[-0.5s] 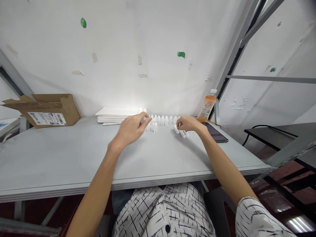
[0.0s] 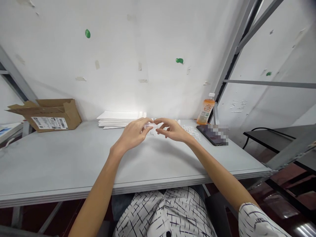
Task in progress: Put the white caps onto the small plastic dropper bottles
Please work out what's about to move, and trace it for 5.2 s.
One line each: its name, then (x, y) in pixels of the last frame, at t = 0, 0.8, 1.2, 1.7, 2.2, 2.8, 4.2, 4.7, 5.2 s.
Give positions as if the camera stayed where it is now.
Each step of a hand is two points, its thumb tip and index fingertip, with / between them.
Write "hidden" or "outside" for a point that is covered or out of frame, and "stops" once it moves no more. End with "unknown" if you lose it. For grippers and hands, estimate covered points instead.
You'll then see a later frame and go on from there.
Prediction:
small plastic dropper bottle: (150, 125) (153, 127) (155, 128) (156, 128) (149, 131) (149, 131) (150, 133) (154, 129) (175, 122)
tiny white tip cap: hidden hidden hidden hidden hidden (190, 127) (155, 130) hidden hidden
left hand: (153, 126)/(154, 123) (156, 130)/(155, 132) (158, 131)/(157, 133) (157, 131)/(157, 134) (152, 133)/(153, 130) stops
right hand: (157, 130)/(152, 124) (157, 128)/(159, 131) (161, 126)/(162, 130) (161, 125)/(162, 128) (187, 113)/(186, 117) (190, 127)/(190, 126) (156, 130)/(154, 132) (157, 127)/(156, 128) (175, 118)/(174, 118)

